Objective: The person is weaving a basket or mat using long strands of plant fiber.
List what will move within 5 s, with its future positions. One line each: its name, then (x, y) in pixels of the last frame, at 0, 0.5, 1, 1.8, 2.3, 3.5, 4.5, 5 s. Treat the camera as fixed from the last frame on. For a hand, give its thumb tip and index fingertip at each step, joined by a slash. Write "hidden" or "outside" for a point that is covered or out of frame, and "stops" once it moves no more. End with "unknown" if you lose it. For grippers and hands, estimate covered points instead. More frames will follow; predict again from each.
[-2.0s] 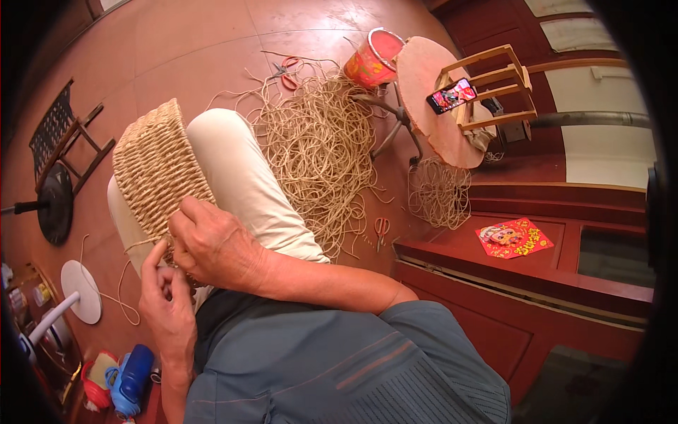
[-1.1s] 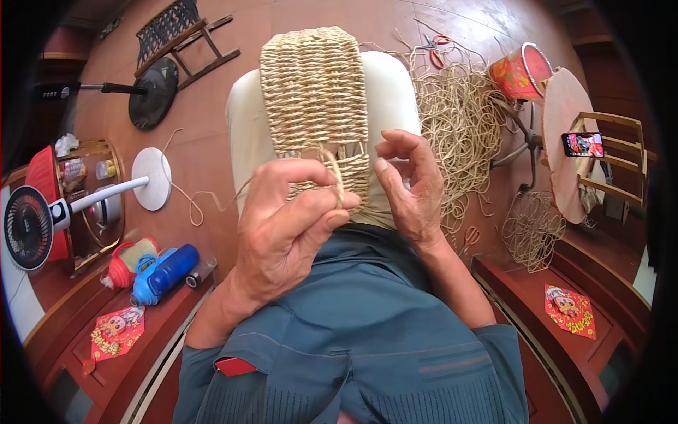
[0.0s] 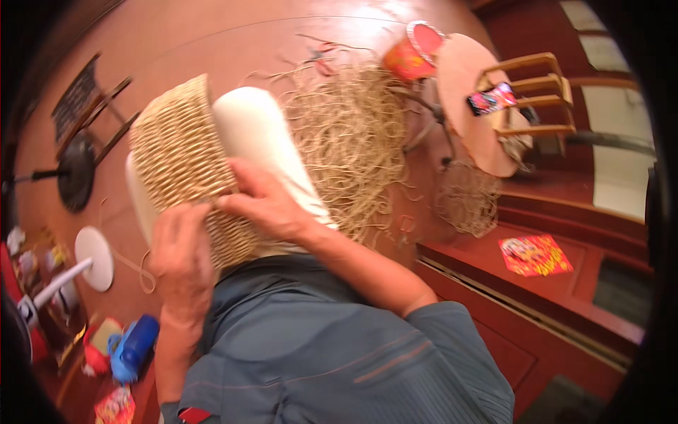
woven straw basket: (191, 170) (192, 159) (191, 159) (187, 151) (196, 173) stops
long plant fiber weaving strand: (210, 204) (218, 197) (229, 193) (265, 202) (264, 180) (340, 158) (312, 193) (236, 201)
left hand: (199, 224)/(204, 208) (204, 211)/(208, 198) (213, 201)/(217, 192) (250, 203)/(250, 194) (192, 182)/(191, 169) (168, 224)/(165, 212) (155, 214)/(161, 212) (146, 214)/(150, 210)
right hand: (221, 202)/(210, 166) (230, 196)/(217, 155) (239, 200)/(221, 153) (248, 208)/(246, 174) (286, 170)/(277, 178) (444, 123)/(445, 114) (501, 163)/(507, 149) (268, 208)/(260, 191)

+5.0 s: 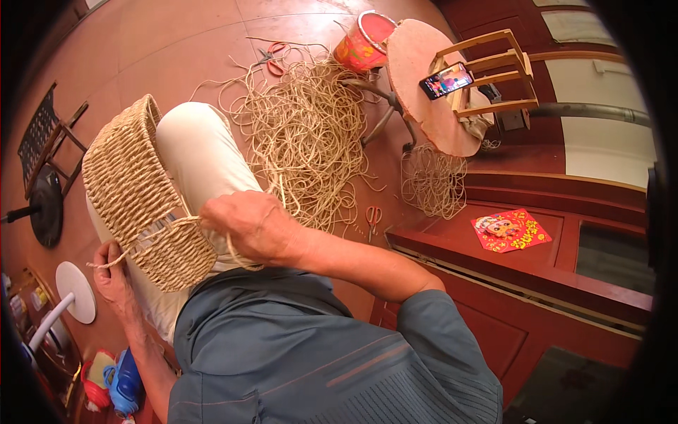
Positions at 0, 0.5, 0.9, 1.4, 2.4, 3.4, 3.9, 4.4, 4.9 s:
woven straw basket: (140, 194) (140, 194) (140, 194) (140, 194) (140, 194) (131, 183) (132, 182) (138, 190) (124, 199)
long plant fiber weaving strand: (191, 220) (268, 195) (224, 209) (205, 207) (195, 187) (186, 200) (190, 203) (159, 249) (123, 263)
left hand: (111, 246)/(114, 242) (113, 246)/(116, 241) (121, 238)/(126, 233) (120, 242)/(126, 237) (103, 248)/(108, 241) (166, 230)/(172, 212) (179, 232)/(183, 212) (138, 292)/(130, 285) unknown
right hand: (218, 224)/(208, 209) (388, 153)/(384, 144) (241, 221)/(234, 193) (212, 205)/(209, 198) (190, 210)/(189, 206) (185, 214)/(171, 178) (191, 223)/(178, 187) (183, 226)/(181, 213) (188, 217)/(187, 208)

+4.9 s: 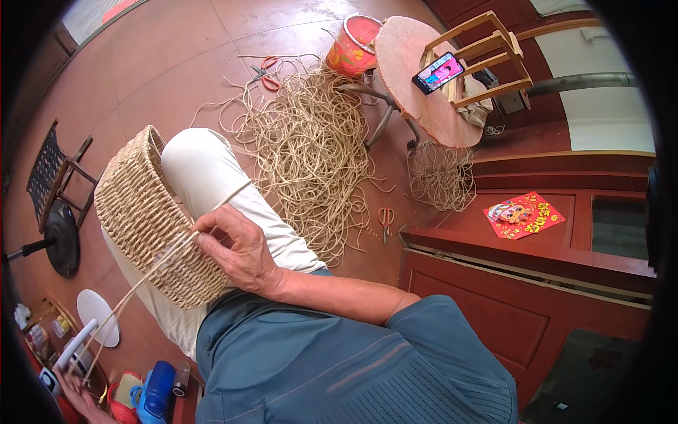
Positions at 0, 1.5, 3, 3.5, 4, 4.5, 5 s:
woven straw basket: (150, 215) (198, 241) (159, 195) (162, 193) (166, 213) stops
long plant fiber weaving strand: (148, 276) (199, 180) (190, 189) (191, 188) (179, 260) (216, 219) (257, 231)
left hand: (52, 351)/(51, 337) (158, 156)/(152, 123) (194, 240)/(193, 234) (205, 244)/(211, 231) (173, 282)/(163, 266) (49, 310)/(53, 303) (57, 333)/(59, 326)
right hand: (212, 231)/(211, 223) (227, 213)/(225, 211) (211, 232)/(194, 198) (216, 234)/(194, 204) (202, 275)/(170, 239) (338, 132)/(321, 130) (436, 123)/(436, 127)

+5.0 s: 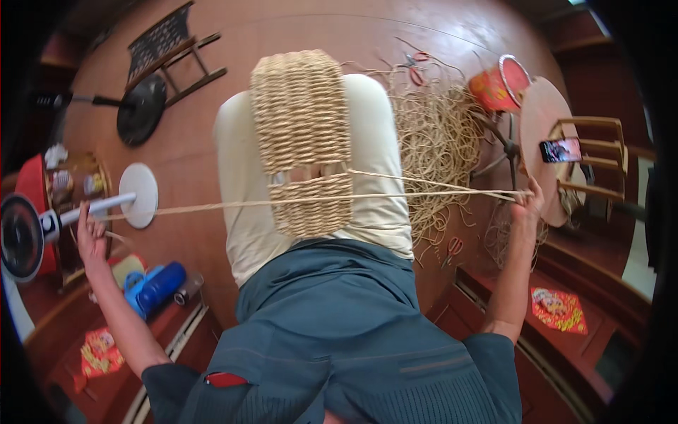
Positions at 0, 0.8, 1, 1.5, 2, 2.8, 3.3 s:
long plant fiber weaving strand: (366, 195) (322, 186) (324, 196) (362, 178) (353, 178) (350, 177) (347, 176)
left hand: (83, 203)/(88, 197) (305, 200)/(313, 189) (300, 205)/(305, 194) (250, 177)/(254, 167) (289, 187)/(273, 137) (298, 186)/(288, 134) (304, 188)/(302, 134)
right hand: (534, 177)/(532, 181) (353, 208)/(338, 182) (353, 209)/(339, 188) (373, 182)/(372, 177) (366, 180)/(374, 182) (356, 181)/(366, 184) (355, 182)/(360, 177)

